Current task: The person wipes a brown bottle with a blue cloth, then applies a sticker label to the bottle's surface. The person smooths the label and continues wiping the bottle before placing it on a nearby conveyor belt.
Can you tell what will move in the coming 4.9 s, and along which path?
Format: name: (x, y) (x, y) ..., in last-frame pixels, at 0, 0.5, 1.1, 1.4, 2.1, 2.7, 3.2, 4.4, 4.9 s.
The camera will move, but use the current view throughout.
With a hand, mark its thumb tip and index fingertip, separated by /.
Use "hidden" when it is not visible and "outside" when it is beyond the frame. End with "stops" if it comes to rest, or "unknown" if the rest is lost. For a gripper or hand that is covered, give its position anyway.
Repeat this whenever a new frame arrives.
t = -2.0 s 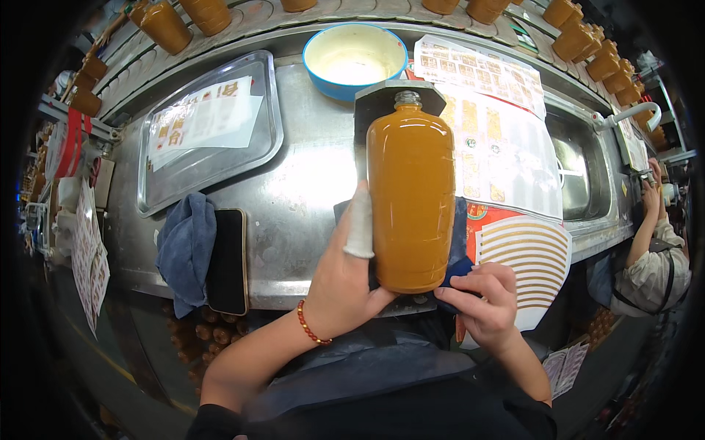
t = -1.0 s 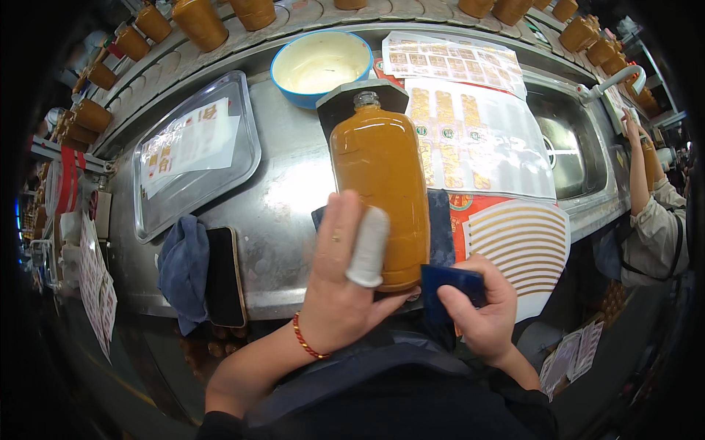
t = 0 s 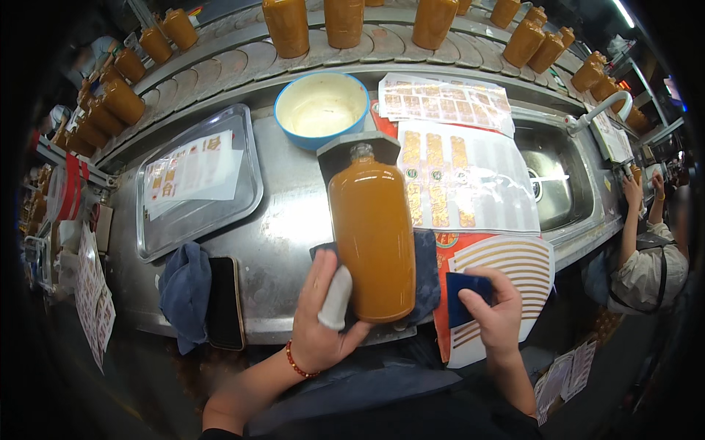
brown ceramic bottle: (371, 238) (376, 218) (382, 199) (376, 207) (332, 254) (321, 254) (332, 262) (336, 256) (345, 254)
blue plastic scraper: (468, 297) (533, 160) (522, 121) (539, 128) (400, 296) (382, 290) (376, 284) (396, 311) (409, 309)
small square decal label: hidden hidden (506, 104) (525, 117) (343, 283) (334, 259) (336, 248) (352, 241) (358, 238)
left hand: (374, 317)/(356, 275) (403, 327)/(404, 312) (411, 303)/(422, 287) (399, 298)/(368, 227) (359, 324)/(297, 237) (349, 321)/(290, 223) (327, 268)/(301, 210) (336, 267)/(316, 206) (348, 260)/(319, 196)
right hand: (461, 289)/(468, 266) (533, 123)/(524, 142) (502, 103)/(513, 114) (522, 106)/(525, 110) (351, 265)/(350, 257) (341, 255)/(341, 246) (342, 244)/(339, 203) (349, 268)/(367, 193) (360, 267)/(376, 193)

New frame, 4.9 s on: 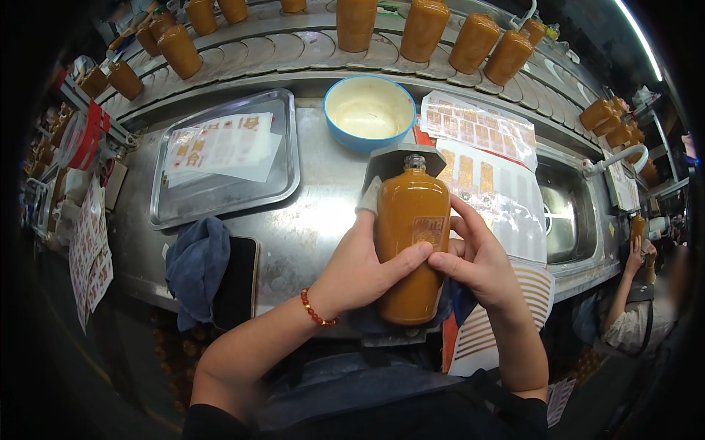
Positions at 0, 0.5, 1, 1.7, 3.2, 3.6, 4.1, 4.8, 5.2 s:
brown ceramic bottle: (412, 244) (419, 245) (403, 240) (398, 241) (423, 246) (418, 247) (381, 239) (422, 235) (407, 243)
blue plastic scraper: (463, 300) (451, 298) (514, 244) (519, 234) (385, 201) (411, 211) (490, 213) (584, 204) (532, 156)
small square decal label: (427, 232) (412, 240) (445, 223) (447, 218) (376, 228) (388, 223) hidden hidden (435, 235)
left hand: (422, 249)/(392, 188) (357, 208)/(381, 217) (442, 305)/(406, 193) (447, 322)/(419, 195) (382, 331)/(332, 219) (394, 321)/(348, 208) (440, 334)/(405, 232) (512, 342)/(495, 251) (436, 352)/(381, 224)
right hand: (430, 257)/(442, 195) (423, 254)/(425, 207) (496, 190)/(482, 182) (509, 177)/(491, 183) (376, 222)/(374, 194) (420, 198)/(422, 178) (488, 260)/(488, 238) (552, 273)/(554, 256) (501, 197)/(503, 173)

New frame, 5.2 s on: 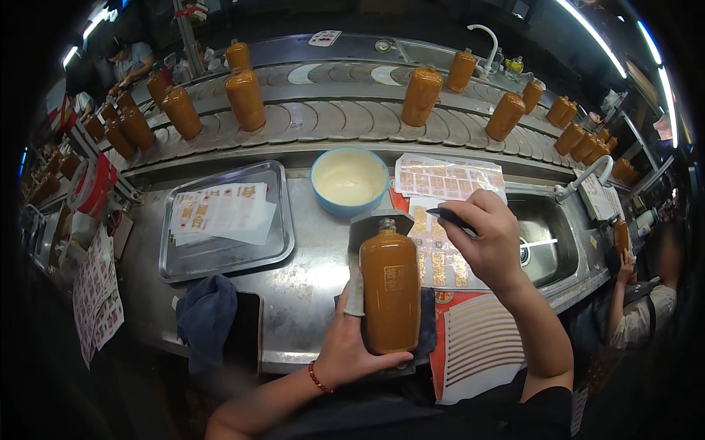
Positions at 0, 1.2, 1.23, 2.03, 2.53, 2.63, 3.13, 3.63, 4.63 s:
brown ceramic bottle: (390, 290) (392, 292) (392, 292) (407, 323) (407, 323) (407, 323) (407, 323) (407, 323) (395, 291)
blue plastic scraper: (449, 218) (481, 223) (480, 224) (404, 161) (187, 223) (180, 227) (172, 228) (176, 198) (447, 300)
long gold decal label with red oval: hidden hidden hidden hidden (150, 231) (150, 231) (143, 236) (126, 199) (412, 285)
left hand: (407, 359)/(357, 273) (402, 331)/(374, 257) (404, 328)/(375, 257) (313, 345)/(287, 289) (259, 390)/(245, 359) (250, 392)/(237, 363) (232, 389)/(231, 366) (267, 381)/(255, 340) (406, 308)/(365, 257)
right hand: (431, 248)/(429, 233) (470, 195)/(470, 213) (466, 196)/(468, 216) (372, 128)/(380, 141) (167, 223)/(175, 213) (163, 226)/(169, 212) (160, 229)/(165, 219) (147, 187)/(155, 181) (411, 277)/(412, 269)

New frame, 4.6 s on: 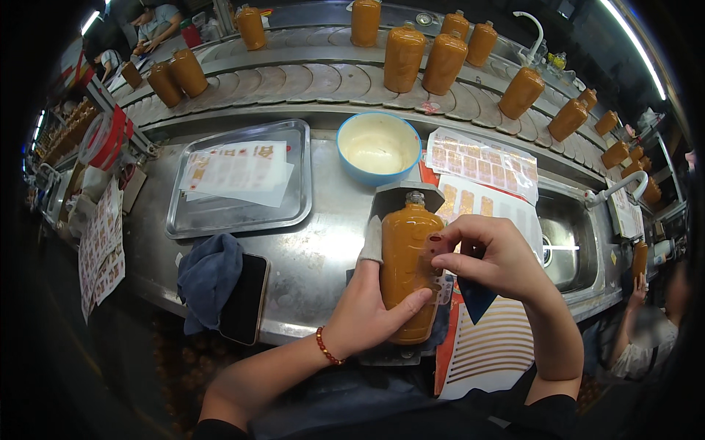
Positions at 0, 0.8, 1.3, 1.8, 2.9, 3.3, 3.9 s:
blue plastic scraper: (476, 296) (449, 270) (445, 266) (441, 262) (458, 244) (466, 187) (434, 181)
long gold decal label with red oval: (441, 273) (403, 245) (399, 242) (397, 239) (416, 221) (416, 224) (414, 227)
left hand: (425, 298)/(384, 230) (409, 281)/(378, 221) (409, 281)/(374, 219) (407, 279)/(372, 219) (407, 213)/(392, 171) (418, 222)/(396, 174) (418, 221)/(396, 177)
right hand: (438, 262)/(440, 252) (418, 233)/(424, 230) (414, 225)/(421, 223) (412, 220)/(420, 221) (426, 209)/(427, 190) (468, 161)/(455, 160) (426, 188)/(426, 169)

